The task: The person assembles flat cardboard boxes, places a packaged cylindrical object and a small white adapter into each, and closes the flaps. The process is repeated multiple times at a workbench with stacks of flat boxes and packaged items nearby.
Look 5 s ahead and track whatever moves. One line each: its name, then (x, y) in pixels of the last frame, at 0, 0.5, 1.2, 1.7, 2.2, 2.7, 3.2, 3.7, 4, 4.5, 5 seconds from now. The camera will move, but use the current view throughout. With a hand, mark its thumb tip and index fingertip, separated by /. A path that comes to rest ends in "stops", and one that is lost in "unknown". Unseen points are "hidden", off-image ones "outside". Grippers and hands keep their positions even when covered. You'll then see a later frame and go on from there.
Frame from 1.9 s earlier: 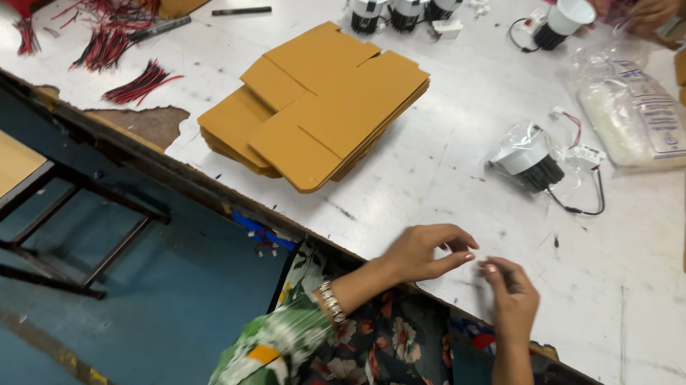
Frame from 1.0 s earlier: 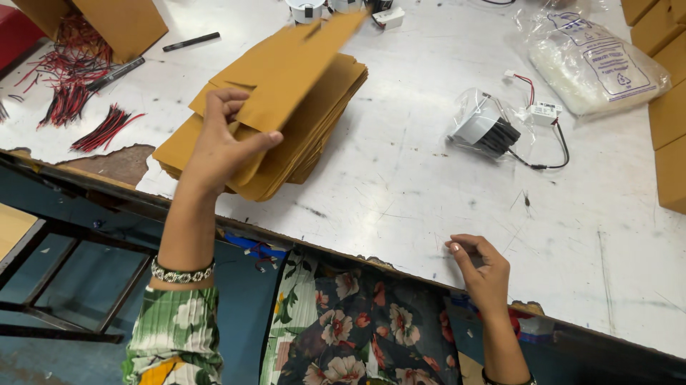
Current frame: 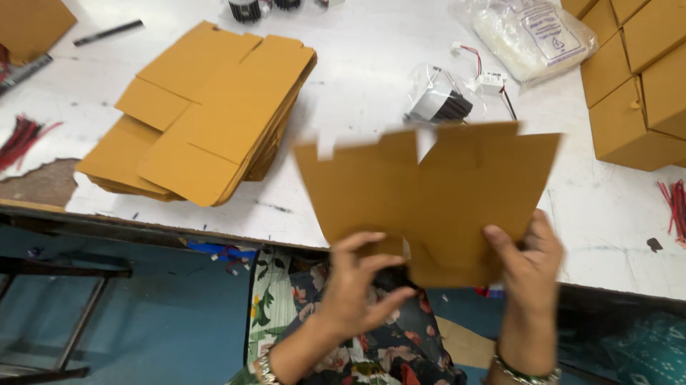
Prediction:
brown cardboard box: (429, 203) (370, 263) (349, 290) (342, 291) (333, 298) (338, 289) (340, 291) (345, 283) (348, 279) (348, 297) (343, 309)
left hand: (409, 289)/(393, 248) (350, 248)/(326, 201) (365, 301)/(348, 277) (364, 293)/(351, 289) (333, 298)/(334, 293) (316, 264)/(317, 249) (336, 344)/(322, 279) (353, 339)/(346, 271) (363, 330)/(358, 285) (263, 261)/(273, 242) (324, 305)/(322, 265)
right hand: (489, 224)/(500, 206) (434, 276)/(436, 262) (396, 293)/(387, 251) (373, 276)/(361, 238) (374, 288)/(362, 247) (381, 287)/(377, 241) (378, 284)/(370, 239) (380, 277)/(370, 236) (382, 273)/(378, 235) (382, 279)/(375, 239) (407, 282)/(381, 247)

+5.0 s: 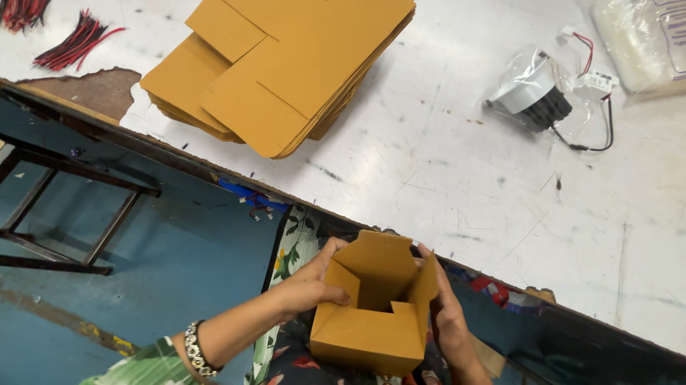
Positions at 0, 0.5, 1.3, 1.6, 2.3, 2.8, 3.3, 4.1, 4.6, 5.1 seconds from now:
brown cardboard box: (373, 308) (370, 313) (381, 323) (378, 319) (373, 322) (393, 291) (373, 228) (523, 167) (431, 161) (444, 151)
left hand: (352, 297)/(355, 254) (358, 232)/(362, 243) (363, 279)/(377, 290) (365, 321)/(371, 272) (361, 312)/(366, 272) (342, 358)/(363, 256) (315, 268)/(333, 192) (399, 229)/(383, 141) (400, 239)/(362, 129) (412, 236)/(367, 143)
right hand: (452, 300)/(423, 251) (419, 282)/(396, 258) (411, 329)/(391, 298) (393, 326)/(390, 281) (384, 310)/(382, 271) (422, 286)/(417, 257) (561, 276)/(523, 237) (532, 262)/(566, 223) (487, 211)/(492, 193) (477, 125)/(498, 95)

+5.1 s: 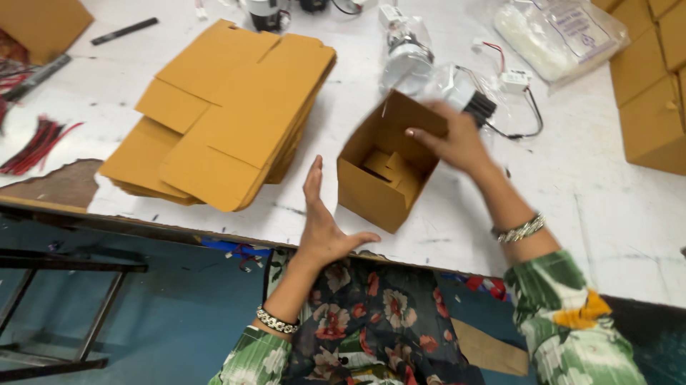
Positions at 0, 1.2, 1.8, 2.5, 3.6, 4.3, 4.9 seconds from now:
brown cardboard box: (388, 160) (374, 161) stops
bagged cylindrical LED lamp: (468, 98) (471, 105) (536, 113) (355, 193) (369, 182) (360, 190) (363, 190)
small white adapter with wires: (514, 80) (514, 80) (457, 139) hidden hidden (448, 157) (448, 157)
left hand: (378, 242)/(315, 169) (372, 229)/(314, 164) stops
right hand: (408, 132)/(419, 104) (462, 132)/(490, 103) (487, 171)/(505, 107) (390, 166)/(383, 153) (379, 206)/(372, 152) (380, 210)/(365, 161) (381, 217)/(349, 154)

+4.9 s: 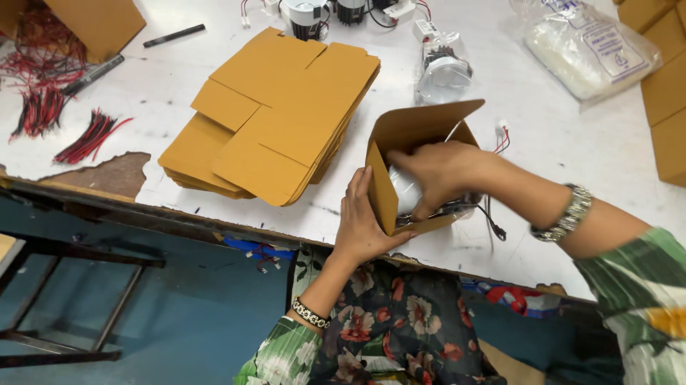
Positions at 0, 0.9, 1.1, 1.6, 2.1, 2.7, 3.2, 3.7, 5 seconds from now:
small white adapter with wires: (499, 167) (499, 167) (499, 167) (490, 159) (499, 120) (395, 180) (384, 164) (379, 168) (392, 178)
right hand: (425, 221)/(394, 159) (420, 215)/(398, 171) (492, 155)/(482, 138) (491, 165)/(505, 152) (491, 153)/(515, 100) (399, 193)/(388, 161) (399, 199)/(388, 175) (400, 195)/(399, 176) (409, 216)/(393, 188)

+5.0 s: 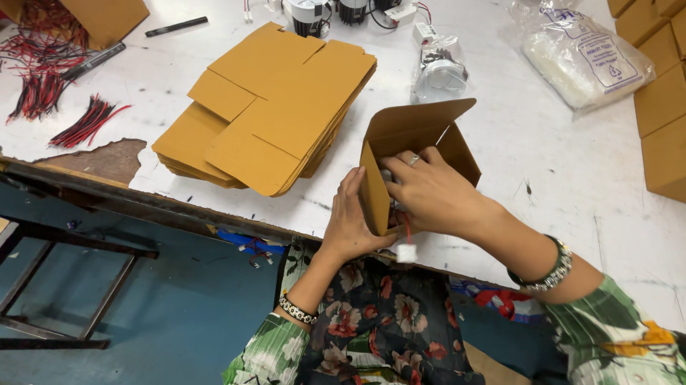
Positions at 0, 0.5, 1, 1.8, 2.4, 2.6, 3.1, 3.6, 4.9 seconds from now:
bagged cylindrical LED lamp: (397, 192) (407, 197) (411, 195) (411, 195) (411, 195) (411, 195) (411, 195) (411, 195) (402, 195)
right hand: (401, 215)/(387, 187) (400, 214)/(393, 192) (463, 195)/(457, 183) (482, 212)/(477, 198) (447, 183)/(440, 173) (448, 172)/(439, 159) (419, 181)/(423, 186) (427, 178)/(417, 163) (386, 194)/(392, 171)

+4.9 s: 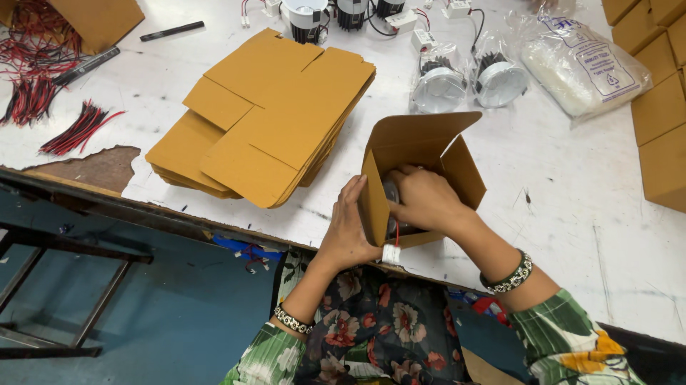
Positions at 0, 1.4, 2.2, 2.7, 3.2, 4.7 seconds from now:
brown cardboard box: (420, 180) (421, 178) (423, 177) (425, 180) (420, 180) (428, 207)
bagged cylindrical LED lamp: (399, 203) (424, 202) (424, 202) (424, 202) (424, 202) hidden
left hand: (395, 249)/(361, 176) (396, 249)/(360, 176) (416, 256)/(393, 198) (421, 237)/(418, 206) (408, 185)/(414, 153) (411, 254)/(416, 216)
right hand: (383, 201)/(389, 178) (403, 243)/(401, 227) (392, 211)/(386, 197) (493, 220)/(488, 201) (476, 187)/(468, 147) (427, 256)/(435, 211)

